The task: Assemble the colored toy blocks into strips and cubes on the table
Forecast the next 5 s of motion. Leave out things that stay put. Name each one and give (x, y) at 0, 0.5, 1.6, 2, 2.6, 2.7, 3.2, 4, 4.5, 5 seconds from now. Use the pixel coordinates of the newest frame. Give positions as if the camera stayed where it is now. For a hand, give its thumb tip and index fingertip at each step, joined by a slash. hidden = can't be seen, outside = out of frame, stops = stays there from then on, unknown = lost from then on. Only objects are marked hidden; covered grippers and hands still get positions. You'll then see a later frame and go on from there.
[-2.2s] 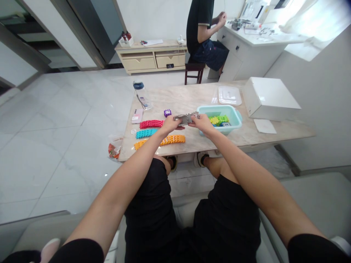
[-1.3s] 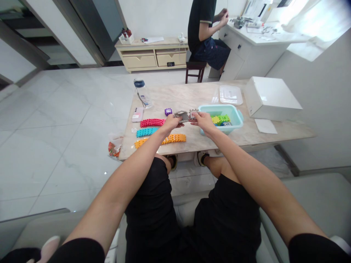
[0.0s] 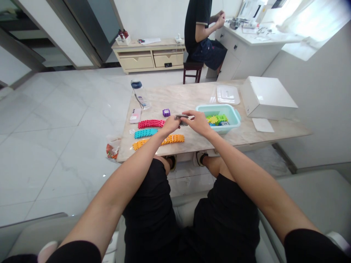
left hand: (183, 119)/(184, 122) (185, 121)/(185, 123) (182, 117)/(184, 119) (183, 121)/(183, 124) (182, 120)/(181, 125) (183, 120)/(181, 125) (181, 118)/(179, 121) (185, 125)/(184, 126) (183, 130)/(188, 126) (188, 123)/(185, 122)
right hand: (182, 119)/(181, 115) (194, 106)/(193, 113) (183, 119)/(183, 120) (183, 122)/(184, 124) (182, 123)/(184, 124) (182, 123)/(184, 125) (182, 124)/(184, 124) (183, 119)/(184, 121) (184, 119)/(183, 118) (185, 117)/(185, 114)

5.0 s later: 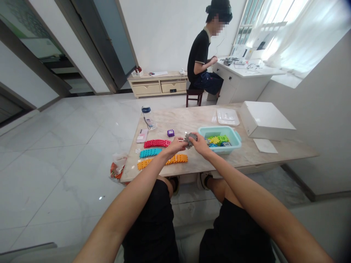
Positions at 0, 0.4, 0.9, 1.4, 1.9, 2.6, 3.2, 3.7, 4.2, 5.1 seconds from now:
left hand: (192, 144)/(189, 143) (191, 141)/(190, 140) (186, 135)/(190, 137) (192, 134)/(196, 137) (190, 135)/(190, 140) (194, 143)/(194, 144) (191, 140)/(193, 142) (188, 133)/(195, 144) unknown
right hand: (189, 138)/(189, 135) (193, 131)/(195, 132) (190, 136)/(190, 132) (191, 135)/(190, 131) (183, 142)/(185, 131) (186, 150)/(185, 141) (185, 145)/(183, 138) (184, 143)/(184, 134) (182, 149)/(181, 139) (182, 148)/(181, 135)

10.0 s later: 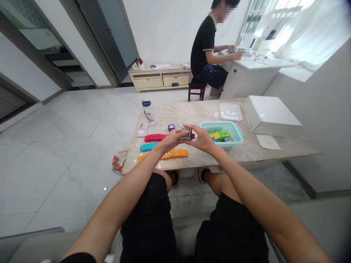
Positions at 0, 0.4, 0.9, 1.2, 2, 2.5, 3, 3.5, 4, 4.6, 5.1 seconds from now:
left hand: (190, 132)/(192, 135) (190, 135)/(193, 137) (188, 132)/(191, 134) (188, 131)/(190, 134) (186, 131)/(190, 133) (188, 133)/(190, 135) (186, 129)/(189, 132) (188, 132)/(189, 136) (187, 131)/(189, 134) (185, 129)/(188, 131) (184, 127)/(187, 131)

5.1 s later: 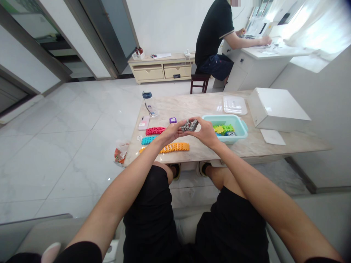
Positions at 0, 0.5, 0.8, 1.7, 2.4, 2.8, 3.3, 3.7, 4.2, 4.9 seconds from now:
stack of grey toy blocks: (189, 126) (189, 125) (187, 124) (187, 128) (186, 133) (181, 132) (152, 119) (154, 123) (157, 124) (158, 124)
left hand: (186, 120)/(189, 124) (185, 119)/(187, 123) (183, 118)/(186, 124) (187, 123)/(190, 126) (191, 132)/(190, 133) (187, 131)/(186, 132) (158, 120)/(154, 118) (159, 125)/(155, 122) (161, 124)/(159, 123) (171, 121)/(173, 115)
right hand: (185, 132)/(188, 121) (185, 131)/(190, 121) (188, 125)/(194, 117) (181, 134)/(184, 122) (181, 139)/(181, 126) (181, 139)/(179, 126) (195, 137)/(191, 132) (194, 140)/(188, 134) (194, 136)/(190, 133) (202, 124)/(200, 123)

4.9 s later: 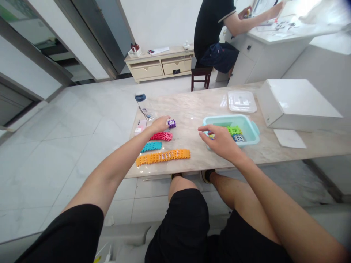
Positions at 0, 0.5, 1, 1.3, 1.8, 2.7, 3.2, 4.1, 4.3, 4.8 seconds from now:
small grey toy block piece: (238, 138) (238, 138) (235, 138) (233, 138) (219, 117) (182, 159) (181, 145) (170, 128) (169, 128) (161, 130)
left hand: (169, 125)/(171, 118) (209, 180)/(208, 171) (203, 207)/(204, 205) (192, 205)/(193, 202) (184, 197)/(188, 197) (184, 161)/(183, 171) (173, 176)/(173, 165) (153, 187)/(158, 183) (153, 187)/(158, 181) (158, 180)/(159, 171)
right hand: (202, 132)/(200, 130) (248, 126)/(243, 123) (234, 136)/(235, 133) (234, 140)/(237, 134) (215, 123)/(217, 115) (182, 166)/(174, 153) (181, 151)/(181, 141) (172, 131)/(171, 127) (169, 132)/(170, 128) (177, 134)/(173, 135)

